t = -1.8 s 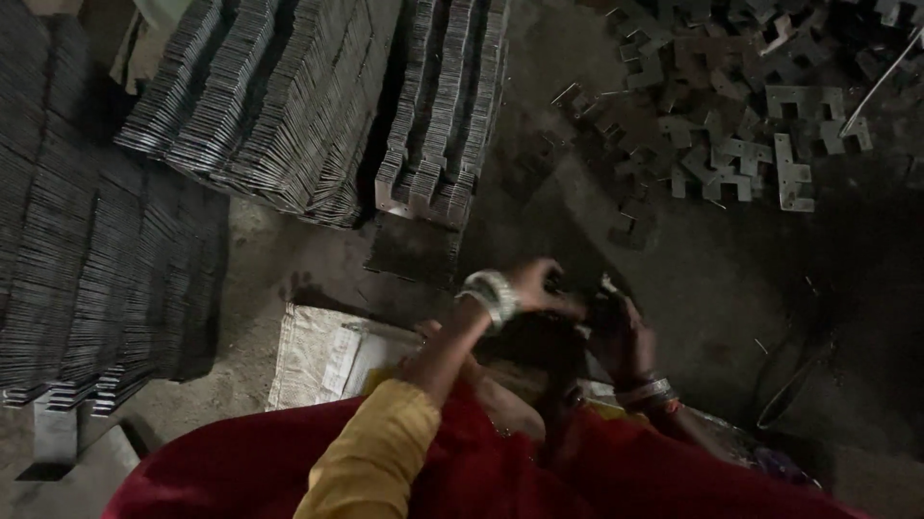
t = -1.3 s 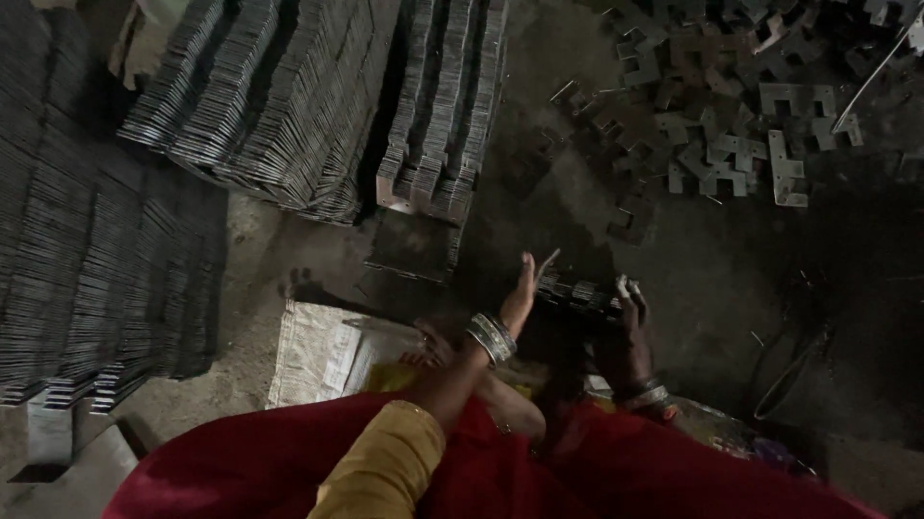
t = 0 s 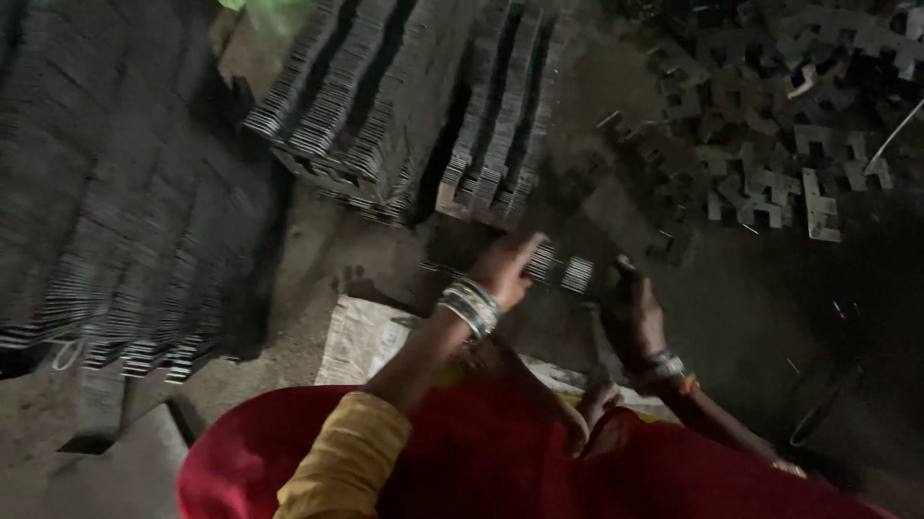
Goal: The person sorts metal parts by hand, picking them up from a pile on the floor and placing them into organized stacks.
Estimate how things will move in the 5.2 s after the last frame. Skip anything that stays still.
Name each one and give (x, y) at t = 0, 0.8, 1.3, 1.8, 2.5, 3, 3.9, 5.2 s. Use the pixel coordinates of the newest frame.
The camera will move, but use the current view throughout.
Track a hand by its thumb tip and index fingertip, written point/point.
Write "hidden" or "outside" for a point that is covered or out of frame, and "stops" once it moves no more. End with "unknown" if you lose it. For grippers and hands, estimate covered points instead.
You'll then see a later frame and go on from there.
bundle of E-shaped metal plates: (572, 272) (480, 210) (474, 208) (480, 215) (478, 213) (463, 198) stops
left hand: (526, 280)/(543, 234) (442, 224)/(423, 158) (466, 214)/(442, 155) (471, 234)/(431, 152) (466, 230)/(433, 155) (514, 236)/(497, 174) (623, 363)/(624, 340) (625, 369)/(609, 346)
right hand: (606, 300)/(626, 269) (509, 241)/(549, 194) (495, 246)/(528, 189) (502, 252)/(532, 213) (493, 255)/(512, 206) (608, 270)/(633, 239) (664, 169)/(688, 138) (876, 154)/(889, 151)

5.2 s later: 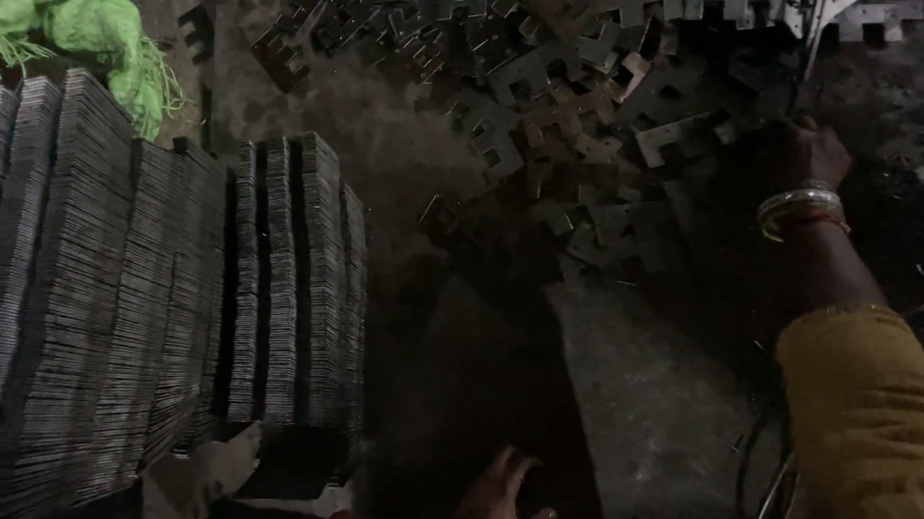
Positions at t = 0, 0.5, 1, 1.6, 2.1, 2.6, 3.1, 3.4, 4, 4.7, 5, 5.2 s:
left hand: (546, 509)/(536, 462) outside/(523, 454) (524, 518)/(514, 452) (534, 510)/(522, 443) (534, 508)/(524, 444) (536, 503)/(528, 446) (543, 507)/(534, 452) (545, 505)/(538, 453) (556, 456)/(543, 416) (477, 357)/(498, 348) (449, 364)/(455, 334) (459, 367)/(467, 340)
right hand: (774, 141)/(789, 132) (703, 182)/(705, 167) (582, 123)/(583, 108) (615, 280)/(608, 267) (574, 105)/(575, 95) (607, 226)/(608, 222) (531, 179)/(539, 186) (513, 148)/(518, 149) (586, 300)/(565, 287) (568, 364)/(534, 331) (567, 352)/(547, 329) (559, 357)/(536, 342)

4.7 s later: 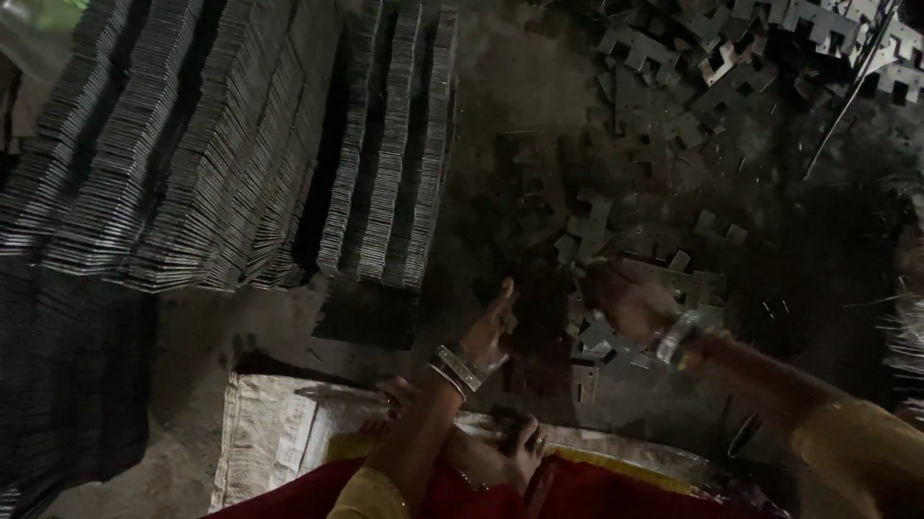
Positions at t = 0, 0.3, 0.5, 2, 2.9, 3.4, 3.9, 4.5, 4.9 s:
gathered stack of notched metal plates: hidden (508, 303) (507, 312) (515, 323) (494, 314) (505, 331) (502, 329) (528, 335) (535, 338)
left hand: (511, 297)/(524, 297) (495, 293)/(494, 272) (504, 297)/(502, 280) (504, 292)/(504, 295) (487, 309)/(501, 289) (486, 291)/(510, 290) (474, 295)/(505, 300) (495, 302)/(514, 299) (499, 312)/(508, 301)
right hand: (609, 310)/(584, 276) (596, 306)/(581, 284) (597, 305)/(584, 286) (587, 287)/(589, 274) (570, 333)/(556, 323) (572, 346)/(566, 323) (580, 367)/(584, 327) (620, 344)/(626, 303) (661, 312)/(657, 266)

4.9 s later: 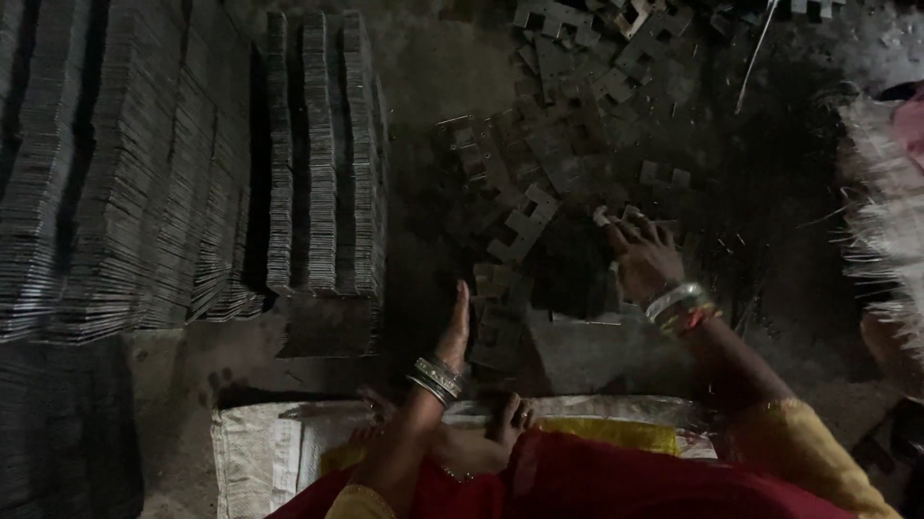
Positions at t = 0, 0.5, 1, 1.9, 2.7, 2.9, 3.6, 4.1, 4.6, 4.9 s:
gathered stack of notched metal plates: (500, 317) (524, 317) (514, 321) (506, 328) (503, 324) (509, 322) (507, 317) (498, 320) stops
left hand: (459, 299)/(468, 286) (497, 298)/(520, 299) (489, 296)/(503, 288) (487, 308)/(503, 297) (477, 304)/(491, 284) (486, 292)/(511, 300) (501, 308)/(514, 303) (479, 310)/(496, 299) (485, 309)/(498, 307) (485, 312)/(504, 307)
right hand: (610, 270)/(598, 226) (651, 251)/(649, 223) (664, 263)/(685, 245) (654, 263)/(649, 211) (622, 270)/(636, 257) (616, 287)/(606, 262) (575, 295)/(591, 261) (576, 296)/(604, 251) (584, 290)/(591, 272) (561, 280)/(582, 251)

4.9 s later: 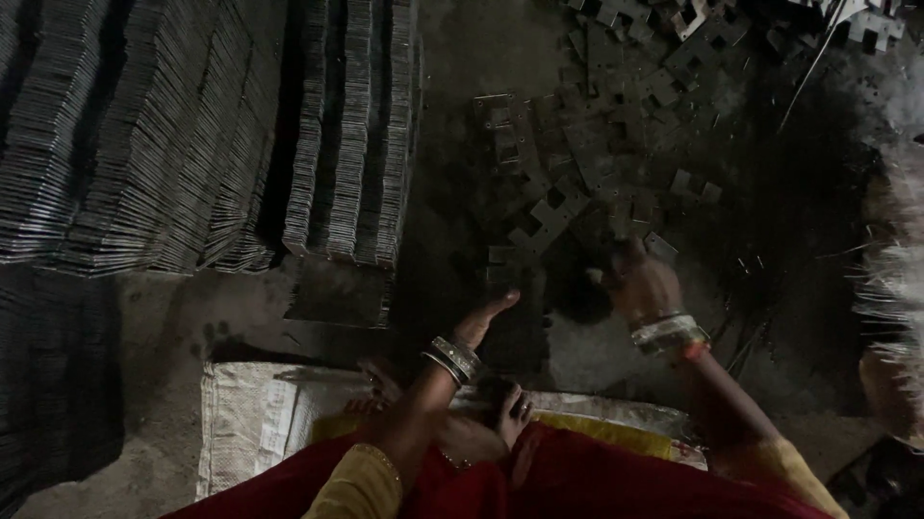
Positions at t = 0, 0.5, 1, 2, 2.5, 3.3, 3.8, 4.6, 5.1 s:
gathered stack of notched metal plates: (515, 308) (515, 309) (516, 309) (518, 325) (514, 324) (510, 321) (509, 328) (567, 331) (539, 359)
left hand: (508, 301)/(526, 299) (502, 300)/(523, 298) (505, 291)/(515, 288) (500, 309)/(521, 299) (493, 309)/(505, 286) (483, 300)/(495, 279) (487, 309)/(497, 282) (518, 354)/(522, 319) (520, 374)/(500, 329)
right hand: (594, 281)/(619, 255) (605, 302)/(602, 272) (680, 291)/(655, 263) (662, 277)/(669, 245) (677, 273)/(679, 242) (655, 280)/(661, 270) (761, 314)/(774, 305) (577, 357)/(600, 308) (526, 384)/(544, 344)

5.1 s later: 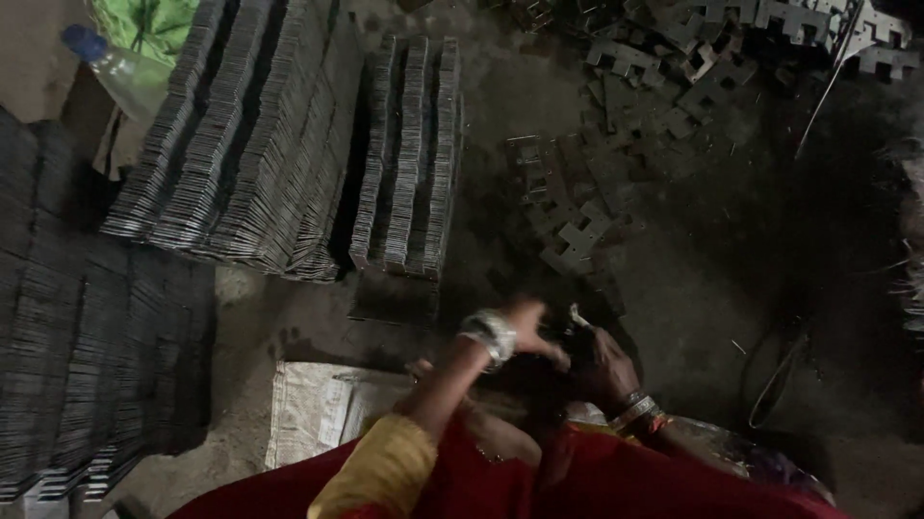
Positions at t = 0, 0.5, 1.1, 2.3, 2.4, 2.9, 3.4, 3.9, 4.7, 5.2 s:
gathered stack of notched metal plates: (572, 343) (558, 325) (560, 335) (393, 286) (390, 288) (381, 278) stops
left hand: (555, 357)/(534, 320) (513, 316)/(505, 284) (515, 355)/(541, 302) (355, 277)/(318, 243) (341, 259)/(313, 238) (374, 297)/(340, 257) (505, 322)/(516, 298) (543, 279)/(542, 283) (526, 271)/(517, 261) (514, 265)/(493, 257)
right hand: (561, 366)/(575, 328) (563, 357)/(588, 305) (573, 354)/(589, 312) (437, 312)/(453, 262) (432, 307)/(447, 261) (464, 314)/(472, 267) (633, 240)/(620, 215) (577, 240)/(554, 224) (651, 90)/(654, 80) (644, 135)/(635, 121)

